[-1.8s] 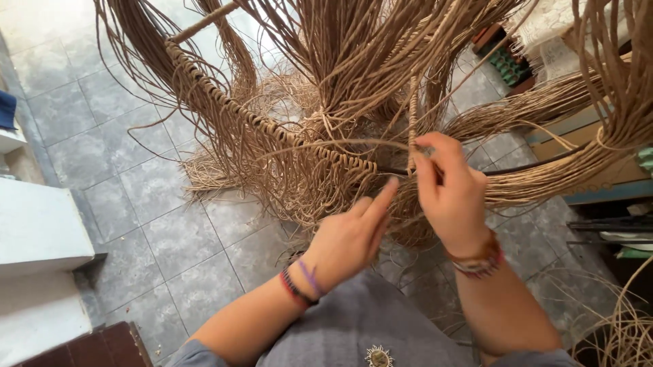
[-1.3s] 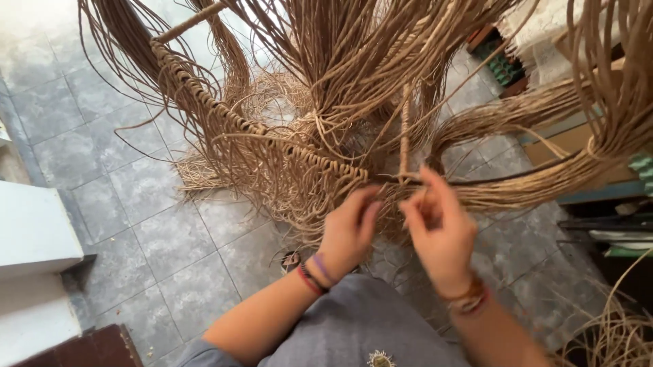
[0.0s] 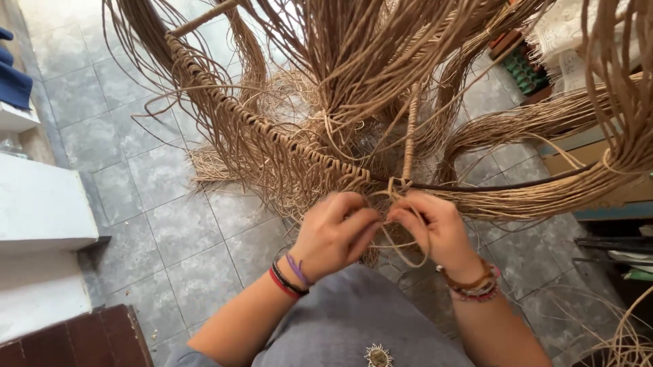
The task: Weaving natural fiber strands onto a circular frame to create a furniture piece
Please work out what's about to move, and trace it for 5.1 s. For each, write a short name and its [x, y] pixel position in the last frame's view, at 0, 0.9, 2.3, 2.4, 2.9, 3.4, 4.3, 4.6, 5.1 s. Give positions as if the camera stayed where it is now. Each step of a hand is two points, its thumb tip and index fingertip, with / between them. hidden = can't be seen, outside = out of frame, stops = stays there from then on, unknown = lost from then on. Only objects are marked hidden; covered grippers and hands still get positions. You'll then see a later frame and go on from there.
tan fiber strand: [393, 209] [385, 198] [380, 194] [378, 190] [359, 190] [370, 211] [378, 196] [373, 193] [370, 197]
left hand: [372, 224]/[371, 215] [315, 199]/[305, 203] [328, 190]/[339, 180] [277, 183]/[283, 175] [281, 187]/[282, 182] [266, 210]/[265, 198] [344, 175]/[368, 204] [326, 112]/[337, 160] [311, 108]/[332, 151]
right hand: [390, 209]/[392, 214] [395, 207]/[390, 217] [387, 206]/[383, 219] [387, 207]/[381, 217] [365, 203]/[358, 215] [375, 213]/[365, 220] [385, 210]/[378, 203] [385, 210]/[373, 208] [375, 217]/[364, 223]

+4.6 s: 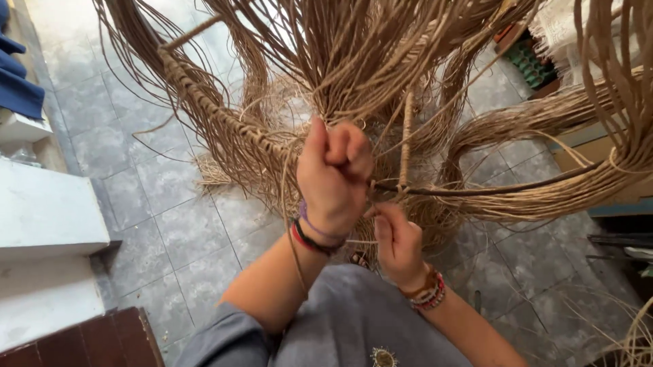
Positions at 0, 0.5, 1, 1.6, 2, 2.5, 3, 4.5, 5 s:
left hand: [320, 124]/[332, 171] [304, 120]/[327, 162] [316, 232]/[324, 263] [340, 264]/[381, 263] [439, 355]/outside outside outside outside outside
right hand: [385, 218]/[373, 216] [375, 225]/[364, 231] [382, 222]/[382, 206] [381, 218]/[383, 189] outside outside outside outside outside

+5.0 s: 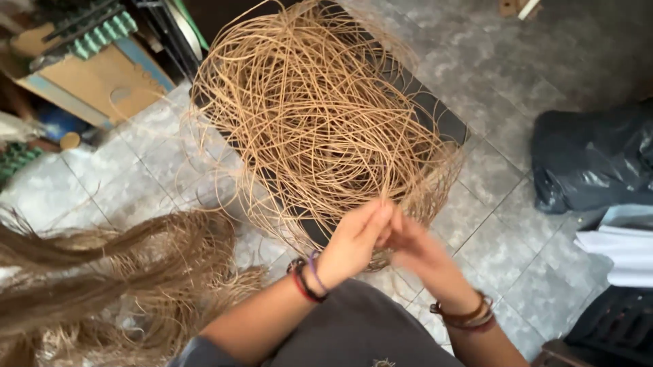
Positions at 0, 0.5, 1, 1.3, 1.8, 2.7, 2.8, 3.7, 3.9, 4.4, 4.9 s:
tan fiber strand: [388, 194] [355, 222] [275, 273] [270, 339] outside outside outside outside outside outside outside
left hand: [392, 213]/[398, 232] [357, 240]/[376, 251] [269, 276]/[295, 261] [239, 351]/[260, 345] outside outside outside outside outside outside outside
right hand: [398, 246]/[382, 225] [370, 278]/[363, 273] [312, 317]/[318, 325] [257, 269]/[268, 291] outside outside outside outside outside outside outside

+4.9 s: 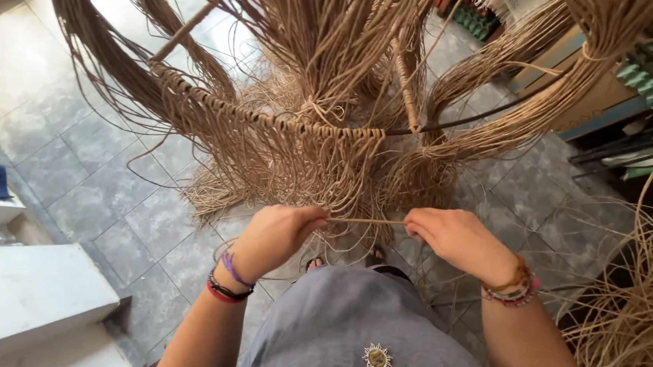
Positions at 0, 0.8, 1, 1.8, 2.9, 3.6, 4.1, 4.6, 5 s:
tan fiber strand: [367, 221] [401, 169] [376, 110] [398, 179] [398, 170] [398, 167] [389, 163] stops
left hand: [322, 223]/[322, 223] [379, 206]/[374, 189] [409, 189]/[397, 152] [410, 211]/[397, 215] [363, 191]/[355, 195] [305, 172]/[293, 185] [315, 174]/[311, 180] [301, 184]/[301, 186] [369, 170]/[356, 172]
right hand: [415, 224]/[402, 223] [441, 159]/[427, 154] [405, 117]/[404, 113] [402, 190]/[383, 177] [414, 161]/[410, 163] [405, 162]/[397, 167] [397, 171]/[386, 175] [399, 170]/[386, 177] [396, 164]/[390, 171]

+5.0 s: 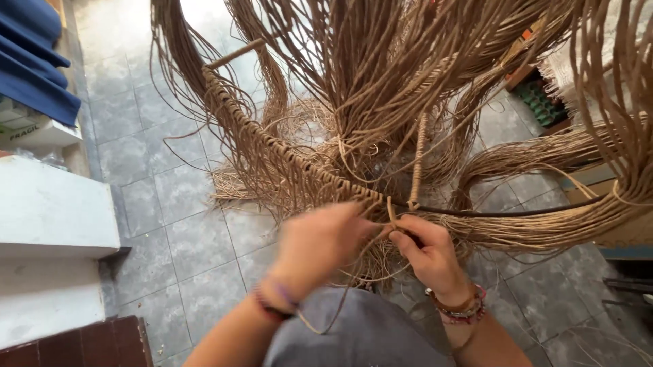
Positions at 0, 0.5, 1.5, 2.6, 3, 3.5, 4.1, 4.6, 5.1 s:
tan fiber strand: [389, 224] [386, 224] [382, 220] [365, 237] hidden hidden hidden hidden hidden
left hand: [362, 223]/[351, 220] [354, 226]/[345, 212] [330, 139]/[343, 183] [365, 263]/[358, 270] [313, 270]/[365, 258] outside outside outside outside
right hand: [393, 226]/[385, 231] [386, 231]/[379, 238] [391, 242]/[384, 229] [379, 205]/[390, 207] [384, 246]/[386, 217] outside outside outside outside

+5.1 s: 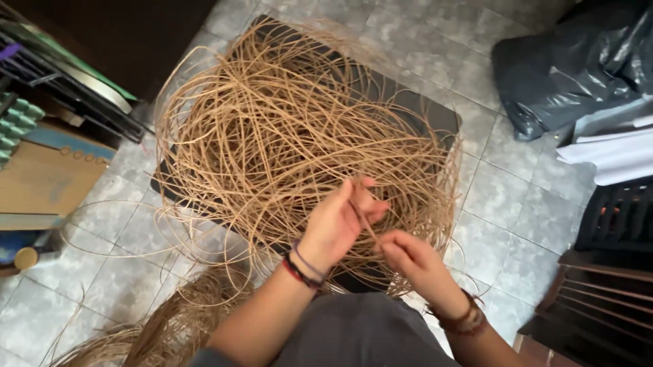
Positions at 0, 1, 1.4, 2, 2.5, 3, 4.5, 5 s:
tan fiber strand: [365, 222] [455, 272] [444, 231] [450, 236] [402, 336] outside outside outside
left hand: [349, 182]/[375, 186] [458, 305]/[436, 308] [440, 242]/[441, 248] [450, 238]/[465, 257] [396, 348]/[402, 307] outside outside outside
right hand: [387, 245]/[376, 250] [478, 246]/[440, 223] [459, 273]/[432, 244] [471, 277]/[449, 242] [423, 329]/[438, 336] outside outside outside

